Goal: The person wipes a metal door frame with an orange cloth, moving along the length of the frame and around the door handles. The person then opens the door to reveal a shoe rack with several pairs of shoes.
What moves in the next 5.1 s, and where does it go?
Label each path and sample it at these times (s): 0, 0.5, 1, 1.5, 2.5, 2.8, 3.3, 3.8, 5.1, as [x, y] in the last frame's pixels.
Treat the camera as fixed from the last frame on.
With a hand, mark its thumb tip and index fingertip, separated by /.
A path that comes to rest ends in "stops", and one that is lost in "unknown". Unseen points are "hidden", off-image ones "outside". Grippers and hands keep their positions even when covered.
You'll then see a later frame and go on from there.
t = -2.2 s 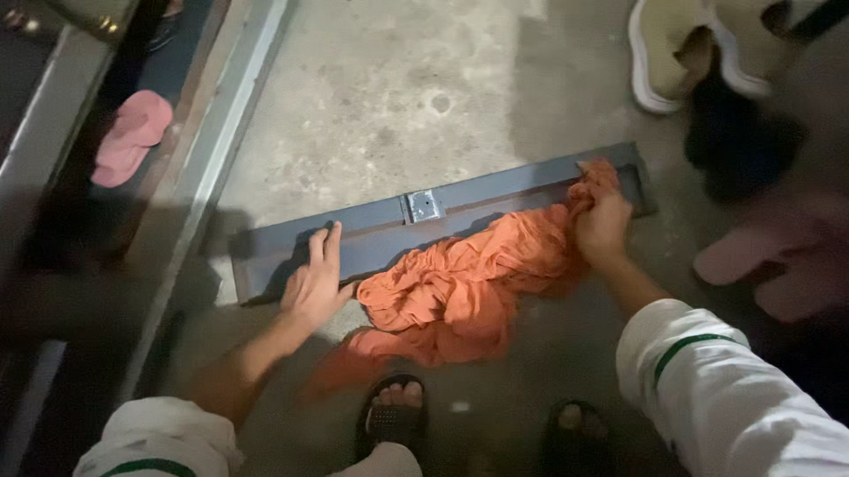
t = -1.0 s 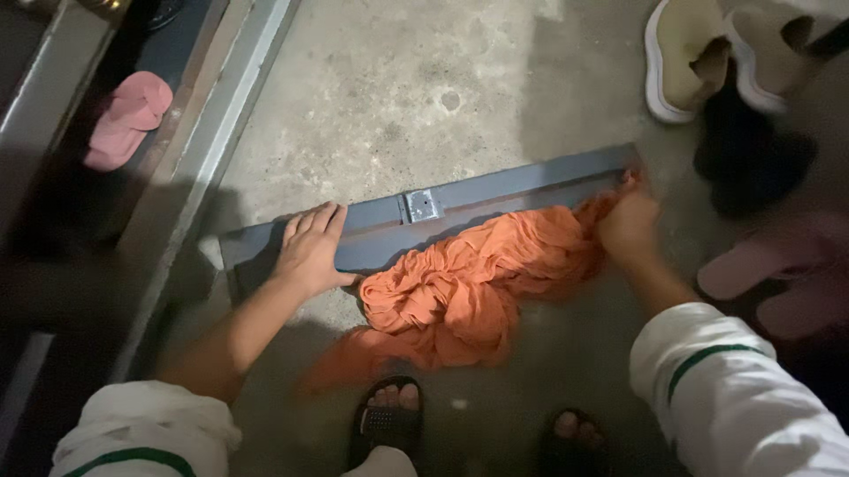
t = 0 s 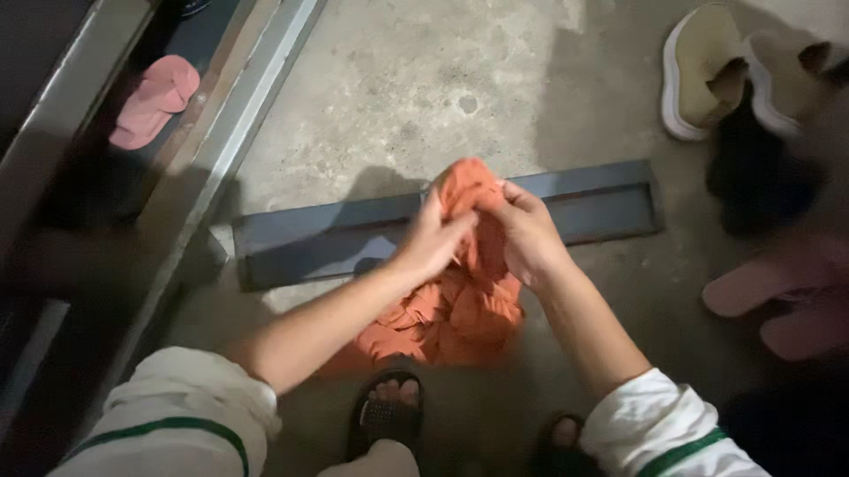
orange cloth: [458, 272] [414, 285] [415, 275] [395, 275] [414, 258] [409, 234] [409, 241] [404, 204] [284, 222]
left hand: [480, 211]/[467, 170] [342, 187]/[342, 167] [412, 199]/[410, 177] [320, 203]/[327, 185] [431, 226]/[442, 213] [416, 198]/[404, 192] [393, 212]/[382, 192] [413, 228]/[403, 191] [296, 224]/[313, 193]
right hand: [480, 191]/[470, 187] [460, 253]/[497, 182] [453, 231]/[493, 178] [456, 228]/[493, 178] [441, 198]/[424, 187] [438, 199]/[444, 163] [461, 272]/[462, 258] [449, 187]/[438, 174] [413, 268]/[442, 193]

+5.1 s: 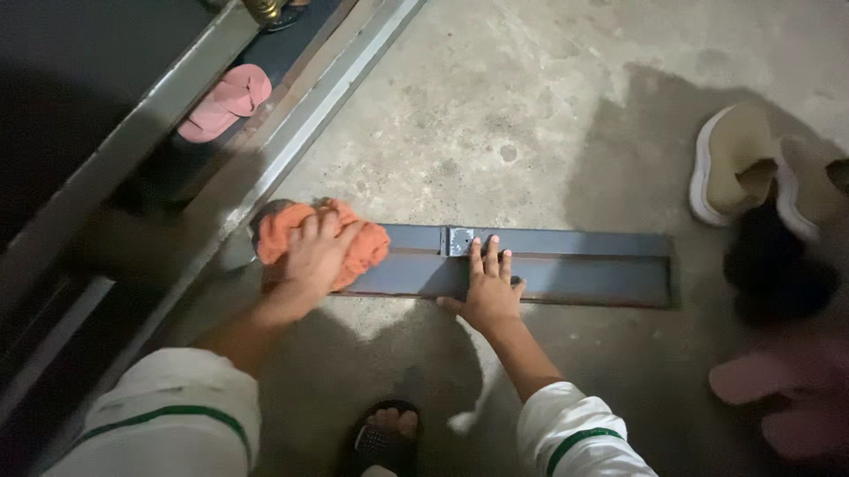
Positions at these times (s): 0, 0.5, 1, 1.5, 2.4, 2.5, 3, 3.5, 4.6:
orange cloth: [325, 244] [362, 237] [290, 244] [318, 247] [306, 255] [320, 257] [385, 259] [464, 246] [492, 257]
left hand: [336, 247]/[357, 220] [389, 244]/[417, 220] [299, 253]/[315, 223] [339, 221]/[345, 233] [296, 247]/[295, 228] [337, 271]/[310, 233] [397, 278]/[385, 231] [440, 253]/[427, 210] [442, 279]/[437, 229]
right hand: [441, 307]/[479, 239] [441, 307]/[478, 238] [448, 309]/[477, 242] [445, 313]/[475, 244] [446, 314]/[477, 244] [446, 314]/[476, 243] [429, 313]/[482, 233] [474, 276]/[477, 229] [503, 262]/[511, 240]

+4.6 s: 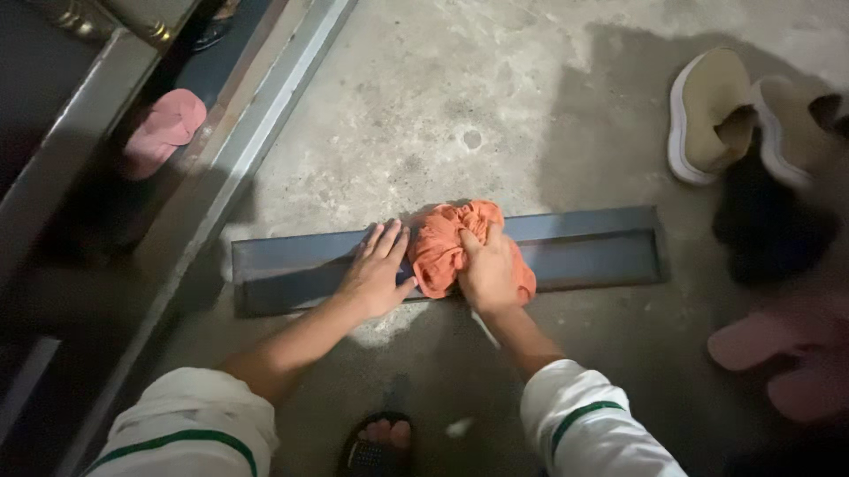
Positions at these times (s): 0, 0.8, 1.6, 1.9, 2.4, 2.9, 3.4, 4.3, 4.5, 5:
orange cloth: [464, 249] [510, 223] [590, 219] [602, 221] [528, 263] [585, 253] [541, 272] [519, 284] [500, 287] [448, 276]
left hand: [414, 281]/[402, 229] [419, 273]/[427, 231] [417, 268]/[436, 241] [429, 260]/[426, 224] [426, 264]/[429, 229] [429, 266]/[428, 231] [426, 266]/[425, 232] [422, 267]/[419, 235] [422, 269]/[418, 236] [419, 245]/[417, 230]
right hand: [476, 253]/[482, 228] [511, 243]/[526, 203] [588, 243]/[599, 223] [593, 248]/[601, 240] [522, 291]/[527, 262] [572, 264]/[596, 233] [516, 294]/[535, 271] [506, 318]/[508, 302] [459, 314]/[467, 293] [467, 270]/[461, 257]

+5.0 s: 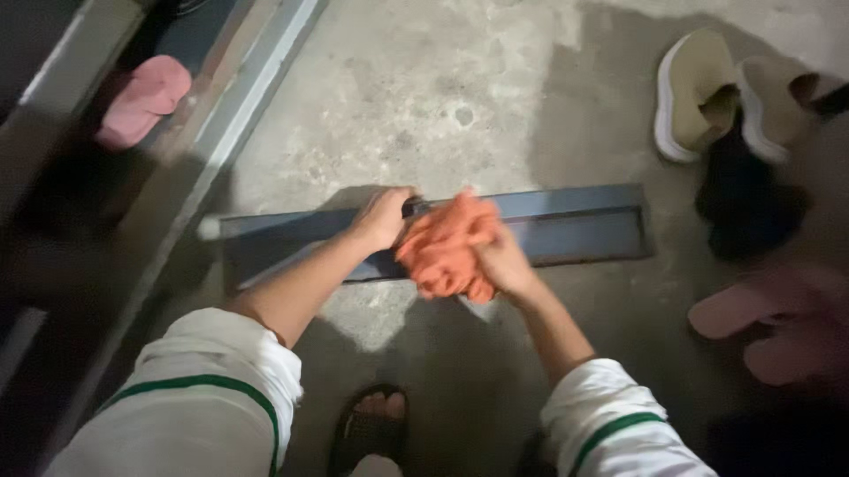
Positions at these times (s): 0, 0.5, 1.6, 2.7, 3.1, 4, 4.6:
orange cloth: [448, 246] [456, 227] [381, 269] [463, 224] [426, 229] [419, 200] [410, 210]
left hand: [418, 217]/[417, 202] [459, 225]/[445, 207] [339, 289]/[358, 257] [432, 230]/[438, 221] [434, 280]/[459, 201] [334, 157]/[341, 151] [429, 255]/[414, 180]
right hand: [467, 240]/[461, 228] [472, 215]/[458, 213] [468, 258]/[485, 211] [491, 217]/[488, 190] [453, 205]/[429, 208] [509, 186]/[515, 173] [533, 175]/[502, 164]

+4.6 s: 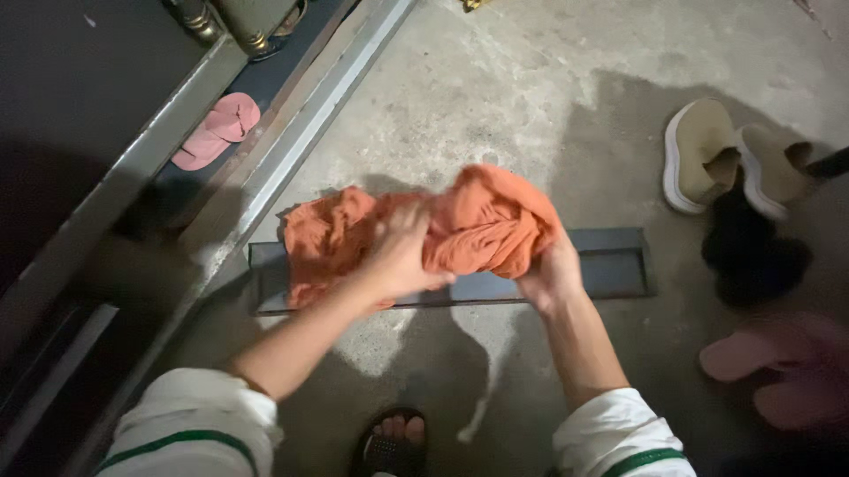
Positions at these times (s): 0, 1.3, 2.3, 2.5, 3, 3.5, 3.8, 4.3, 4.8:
orange cloth: [431, 236] [428, 233] [431, 213] [432, 238] [458, 218] [452, 256] [468, 230] [535, 233] [474, 268]
left hand: [445, 280]/[436, 210] [444, 248]/[419, 228] [434, 258]/[432, 252] [425, 279]/[429, 269] [437, 242]/[434, 241] [484, 238]/[487, 215] [453, 195]/[467, 196] [469, 241]/[480, 247] [465, 214]/[484, 230]
right hand: [547, 211]/[518, 200] [531, 188]/[500, 178] [506, 212]/[477, 211] [473, 248]/[477, 255] [533, 210]/[488, 202] [505, 229]/[477, 222] [545, 199]/[486, 184] [495, 254]/[511, 275] [538, 221]/[505, 214]

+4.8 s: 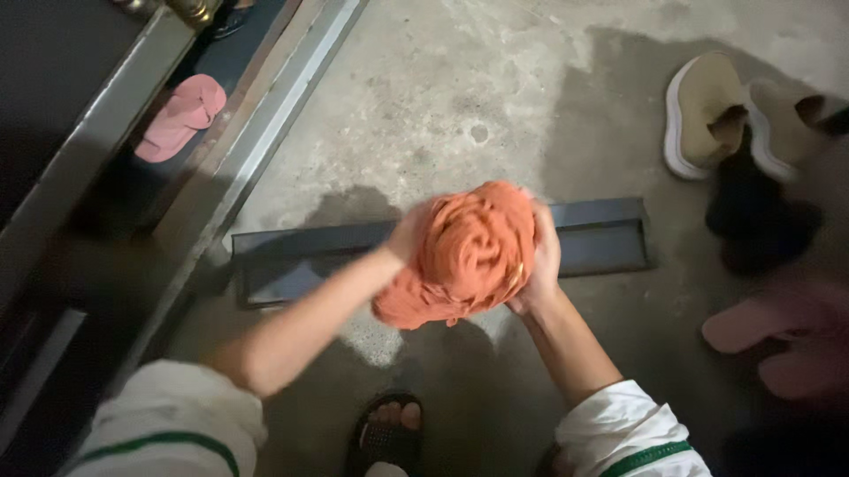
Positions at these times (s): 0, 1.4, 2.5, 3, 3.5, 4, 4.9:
orange cloth: [464, 252] [460, 240] [614, 231] [636, 239] [589, 259] [623, 212] [584, 205]
left hand: [452, 194]/[474, 210] [475, 211]/[481, 211] [409, 295]/[433, 212] stops
right hand: [530, 199]/[496, 193] [496, 212]/[508, 196] [610, 246]/[623, 226] [653, 233]/[649, 219] [597, 277]/[580, 251] [638, 227]/[640, 192] [596, 219]/[595, 191]

